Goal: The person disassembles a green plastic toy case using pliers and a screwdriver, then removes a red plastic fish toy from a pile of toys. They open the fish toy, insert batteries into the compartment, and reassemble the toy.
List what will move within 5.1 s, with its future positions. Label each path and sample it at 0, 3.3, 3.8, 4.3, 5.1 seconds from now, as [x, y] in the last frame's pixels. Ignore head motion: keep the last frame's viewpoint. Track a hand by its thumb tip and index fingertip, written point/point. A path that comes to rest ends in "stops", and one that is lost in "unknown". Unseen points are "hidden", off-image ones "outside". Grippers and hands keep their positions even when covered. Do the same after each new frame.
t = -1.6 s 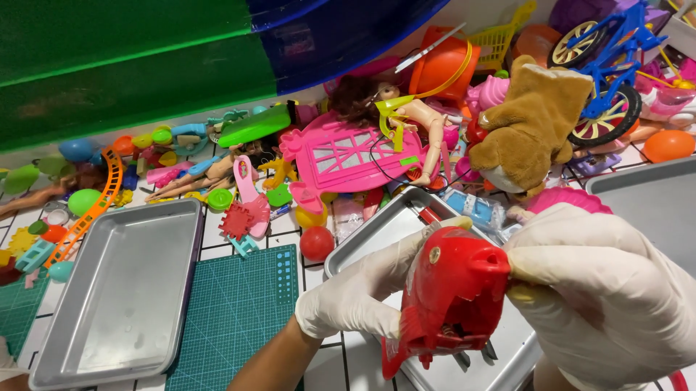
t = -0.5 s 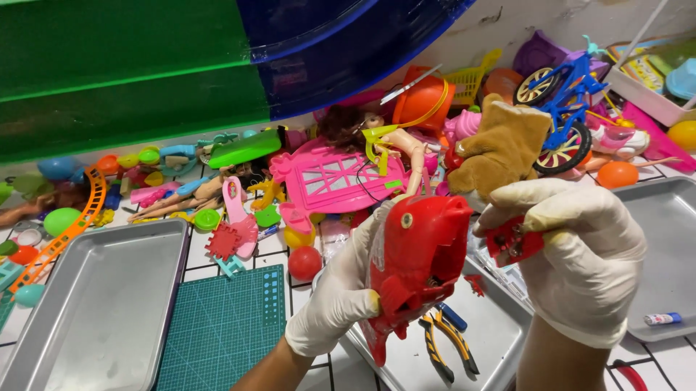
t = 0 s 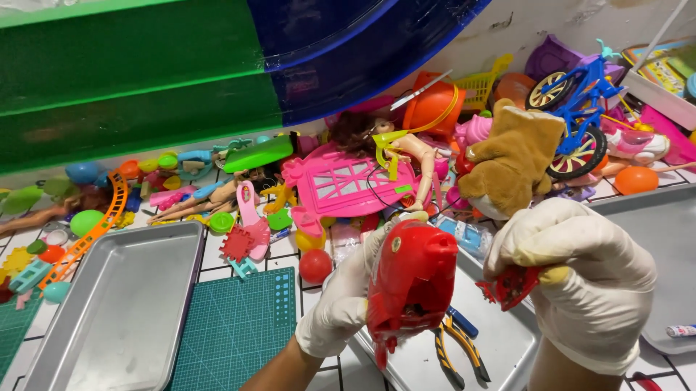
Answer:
red plastic fish toy: [410, 282] [218, 371] [278, 354] [318, 343] [308, 339]
small red battery cover: [515, 285] hidden [386, 295] [369, 342] [335, 345]
left hand: [369, 317]/[419, 218] outside/[171, 351] [255, 384]/[269, 317] [279, 364]/[315, 297] [268, 320]/[310, 298]

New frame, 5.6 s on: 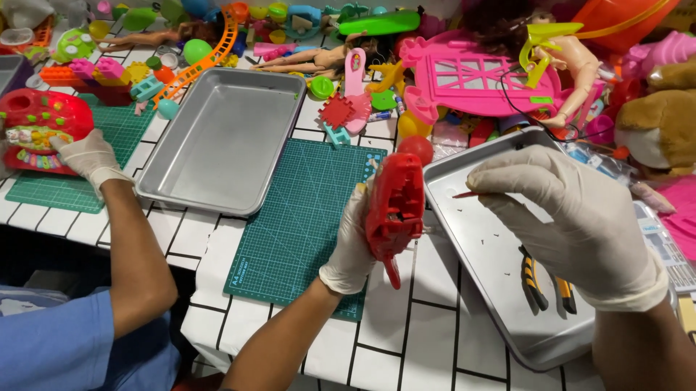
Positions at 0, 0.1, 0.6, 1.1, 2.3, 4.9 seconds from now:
red plastic fish toy: [395, 209] [388, 203] [352, 176] [348, 180] [267, 288] [445, 192]
small red battery cover: [465, 194] [475, 190] [493, 199] [500, 206] stops
left hand: [360, 186]/[399, 169] [352, 182]/[387, 169] [323, 169]/[371, 148] [329, 189]/[363, 145] [249, 295]/[306, 252] [457, 253]/[411, 116]
right hand: [478, 199]/[477, 183] [487, 189]/[485, 177] [498, 190]/[484, 185] [512, 186]/[496, 172] [381, 217]/[368, 193] outside

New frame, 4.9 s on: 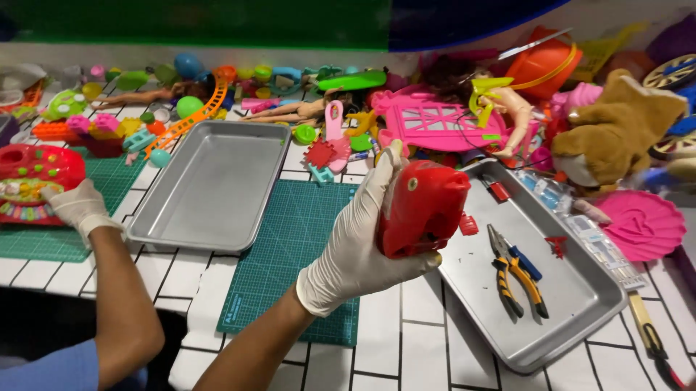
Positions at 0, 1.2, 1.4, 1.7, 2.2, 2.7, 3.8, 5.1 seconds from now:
red plastic fish toy: [422, 210] [469, 198] [480, 198] [485, 196] [475, 187] [478, 180] [487, 192] [442, 220]
blue and white AA battery: hidden [569, 218] [558, 215] [563, 196] [547, 184] [532, 162] [525, 166] hidden
left hand: [438, 261]/[389, 150] [470, 260]/[449, 133] [484, 255]/[455, 126] [491, 252]/[457, 128] [488, 235]/[433, 118] [489, 226]/[423, 114] [496, 241]/[461, 137] [455, 244]/[445, 166]
right hand: [665, 178]/[618, 172] [593, 248]/[605, 253] [554, 263]/[582, 255] [558, 254]/[583, 233] [527, 240]/[554, 219] [499, 209]/[520, 188] [508, 214]/[500, 140] unknown

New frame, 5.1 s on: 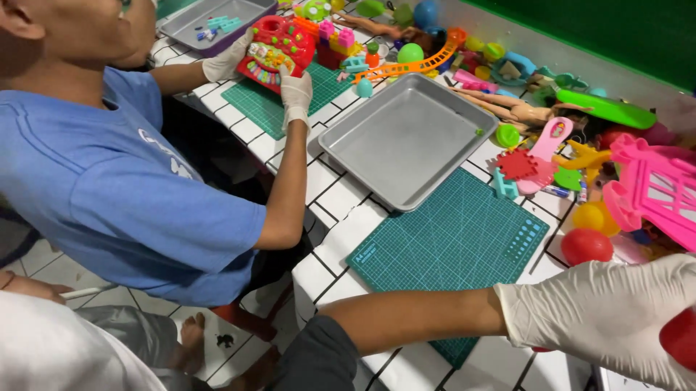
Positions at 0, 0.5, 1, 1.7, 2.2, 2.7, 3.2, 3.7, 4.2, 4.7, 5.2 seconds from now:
red plastic fish toy: [680, 339] [594, 319] [584, 315] [559, 305] [578, 314] [605, 362] [639, 377] [636, 382] outside outside [664, 385]
blue and white AA battery: hidden hidden hidden [597, 313] [622, 337] hidden hidden hidden hidden hidden hidden
left hand: outside [568, 354]/[603, 279] [539, 324]/[562, 270] [528, 326]/[541, 278] [531, 331]/[558, 274] [530, 342]/[573, 282] [569, 340]/[625, 322] [638, 368]/outside [648, 342]/[644, 371] [623, 315]/[598, 314] [619, 283]/[631, 271]

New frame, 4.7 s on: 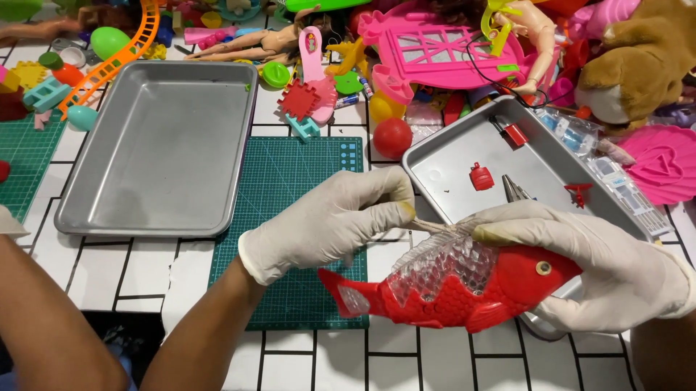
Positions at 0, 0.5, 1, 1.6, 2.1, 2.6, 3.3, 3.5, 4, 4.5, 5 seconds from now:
red plastic fish toy: [457, 282] [476, 231] [473, 208] [481, 190] [550, 162] [517, 157] [500, 186] [501, 185] [501, 192] [496, 197] [491, 196]
blue and white AA battery: hidden hidden hidden hidden hidden hidden [545, 193] [541, 192] [532, 188] [521, 175] [513, 173]
left hand: [413, 211]/[399, 223] [402, 176]/[407, 155] [425, 206]/[432, 170] [432, 224]/[434, 147] [346, 137]/[352, 87] [396, 175]/[382, 104] [440, 230]/[446, 156] [427, 237]/[444, 159] [467, 244]/[448, 178] [477, 249]/[460, 189] [480, 248]/[459, 195]
right hand: [528, 304]/[483, 232] [559, 251]/[500, 173] [535, 220]/[489, 153] [537, 216]/[512, 142] [587, 219]/[639, 114] [555, 217]/[586, 127] [543, 209]/[528, 121] [536, 196]/[520, 132] [530, 187]/[511, 140] [532, 170]/[495, 139] [530, 164]/[484, 142]

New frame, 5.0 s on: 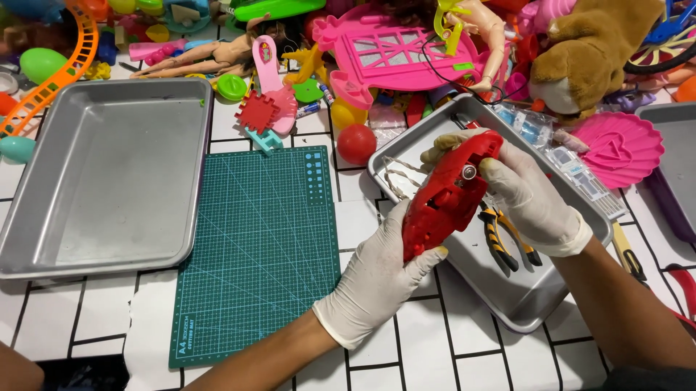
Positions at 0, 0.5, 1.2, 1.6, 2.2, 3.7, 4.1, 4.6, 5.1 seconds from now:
red plastic fish toy: [450, 195] [447, 203] [388, 239] [333, 242] [393, 253] [427, 207] [424, 199] [424, 198] [446, 198]
blue and white AA battery: [469, 172] hidden hidden [324, 201] [397, 218] hidden [462, 201] [456, 168] hidden
left hand: [443, 249]/[421, 196] [456, 274]/[420, 219] [385, 275]/[371, 189] [313, 248]/[299, 186] [136, 249]/[109, 222] [248, 254]/[225, 221] [239, 284]/[240, 255] [282, 189]/[286, 178] [310, 170]/[293, 157]
right hand: [481, 163]/[440, 141] [455, 170]/[437, 151] [386, 199]/[377, 191] [334, 183]/[330, 193] [407, 210]/[371, 195] [460, 248]/[459, 160] [440, 218]/[440, 147] [445, 177]/[426, 143] [455, 163]/[437, 142]

